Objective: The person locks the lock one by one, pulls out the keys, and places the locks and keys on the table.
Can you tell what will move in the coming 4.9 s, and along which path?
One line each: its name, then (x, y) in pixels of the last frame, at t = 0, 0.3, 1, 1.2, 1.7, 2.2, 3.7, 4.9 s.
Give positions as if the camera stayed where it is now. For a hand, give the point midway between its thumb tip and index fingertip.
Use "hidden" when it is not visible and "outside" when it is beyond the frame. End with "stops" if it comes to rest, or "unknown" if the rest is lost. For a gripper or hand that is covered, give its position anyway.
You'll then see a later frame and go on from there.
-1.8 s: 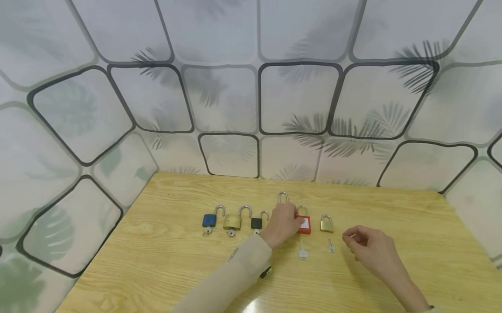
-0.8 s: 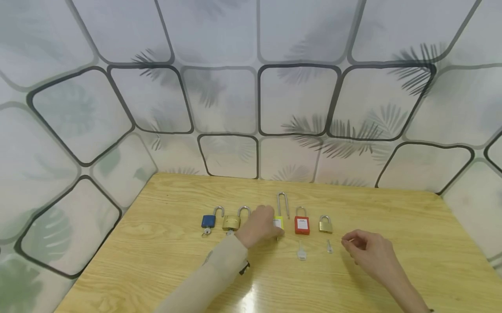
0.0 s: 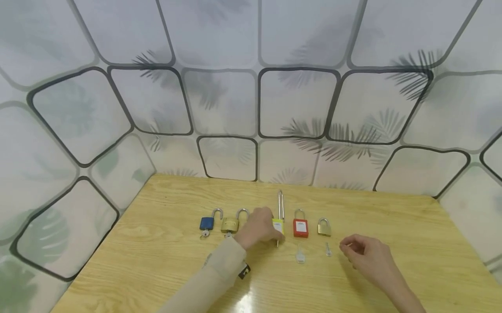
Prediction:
yellow long-shackle padlock: (278, 223) (278, 223) (284, 227) (289, 230) (292, 235) (298, 241) (299, 244) (289, 222)
silver square-headed key: (278, 242) hidden hidden hidden (281, 247) hidden hidden (293, 239)
left hand: (278, 235) (276, 232) (282, 226) (288, 230) (291, 235) (295, 240) (298, 244) (288, 221)
right hand: (339, 247) (338, 246) (337, 230) (333, 217) (329, 209) (322, 202) (302, 208) (307, 242)

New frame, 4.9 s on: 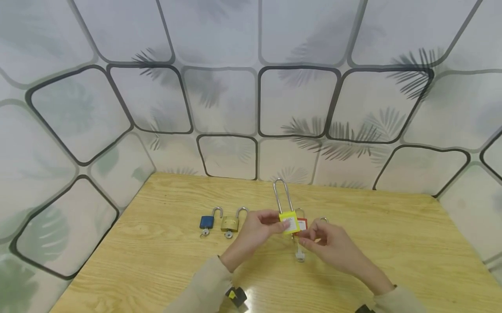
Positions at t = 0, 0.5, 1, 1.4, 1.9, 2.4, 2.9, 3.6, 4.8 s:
yellow long-shackle padlock: (289, 221) (290, 221) (289, 219) (290, 219) (290, 222) (281, 212) (249, 201) (242, 218) (265, 219)
silver square-headed key: (293, 237) (295, 239) (295, 238) (297, 237) (297, 239) (297, 240) (294, 243) (276, 247) (275, 254)
left hand: (288, 220) (289, 220) (288, 220) (288, 219) (288, 220) (276, 208) (245, 199) (241, 217) (263, 215)
right hand: (306, 241) (302, 244) (301, 242) (301, 238) (304, 242) (307, 248) (292, 244) (273, 255) (293, 240)

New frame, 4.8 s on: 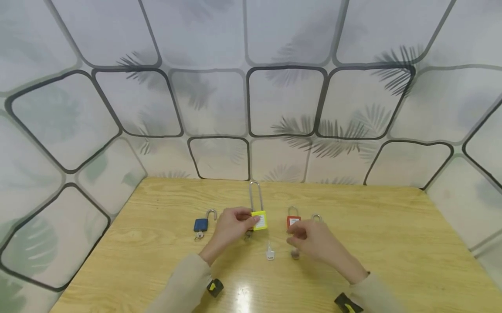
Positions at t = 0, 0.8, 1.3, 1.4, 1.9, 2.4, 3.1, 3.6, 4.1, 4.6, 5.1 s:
yellow long-shackle padlock: (259, 219) (271, 220) stops
small black padlock: (249, 226) (249, 226) (249, 226) (249, 226) (249, 226) (249, 226) (251, 224) (250, 223) (247, 222) (250, 209) (270, 220)
small key on a ring: (249, 237) (249, 237) (249, 237) (249, 237) (249, 237) (249, 237) hidden hidden hidden hidden (268, 237)
left hand: (257, 215) (269, 223) (270, 225) (268, 225) (268, 225) (251, 215) (251, 229) (249, 229) (246, 229) (253, 214) (272, 224)
right hand: (287, 238) (305, 231) (306, 233) (306, 233) (304, 234) (306, 235) (305, 237) (305, 239) (306, 241) (306, 230) (296, 222)

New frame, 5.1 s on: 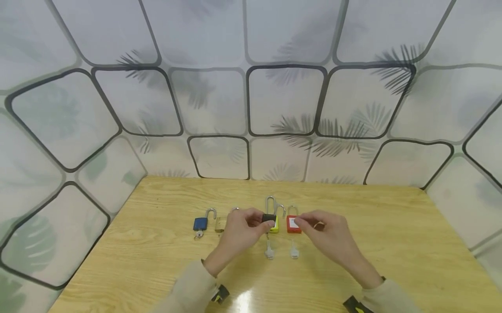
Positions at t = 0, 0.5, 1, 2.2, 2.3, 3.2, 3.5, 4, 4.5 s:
small black padlock: (269, 219) (276, 228) (283, 235) (284, 235) (284, 236) (286, 241) (284, 238) (277, 229) (275, 225)
small key on a ring: (267, 236) (275, 244) (282, 249) (283, 248) (284, 249) (285, 253) (284, 252) (279, 243) (280, 239)
left hand: (271, 223) (281, 232) (287, 239) (286, 237) (286, 238) (287, 241) (286, 238) (278, 231) (276, 226)
right hand: (295, 221) (294, 221) (292, 219) (288, 226) (287, 228) (286, 237) (285, 233) (285, 232) (280, 241)

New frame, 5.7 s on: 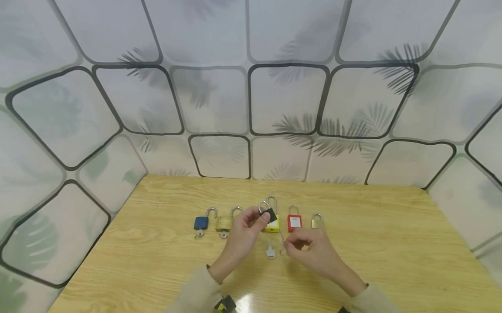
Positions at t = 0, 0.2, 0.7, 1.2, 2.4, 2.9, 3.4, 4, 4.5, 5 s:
small black padlock: (269, 215) (260, 209) (247, 208) (233, 206) (246, 213) (252, 220) stops
small key on a ring: (283, 243) (286, 246) (271, 250) (254, 246) stops
left hand: (270, 217) (260, 210) (245, 208) (232, 207) (247, 213) (252, 218) (251, 224) (248, 220) (229, 226) (228, 228)
right hand: (285, 246) (287, 246) (275, 256) (259, 252) (281, 241) (306, 237) (310, 238) (317, 241) stops

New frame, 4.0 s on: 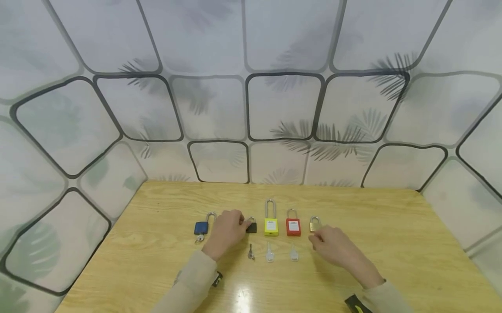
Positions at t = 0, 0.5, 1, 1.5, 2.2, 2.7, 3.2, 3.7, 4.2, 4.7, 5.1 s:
large brass padlock with key: (225, 229) (225, 229) (227, 227) (227, 226) (228, 221) (254, 230) (268, 240) (269, 241) (275, 238) (280, 236) (279, 237)
left hand: (247, 224) (228, 230) (228, 232) (227, 228) (229, 219) (252, 230) (265, 240) (267, 241) (274, 237) (280, 235) (279, 236)
right hand: (314, 244) (314, 246) (315, 247) (315, 246) (305, 236) (292, 224) (287, 223) (285, 219) (282, 211) (281, 212) (279, 215)

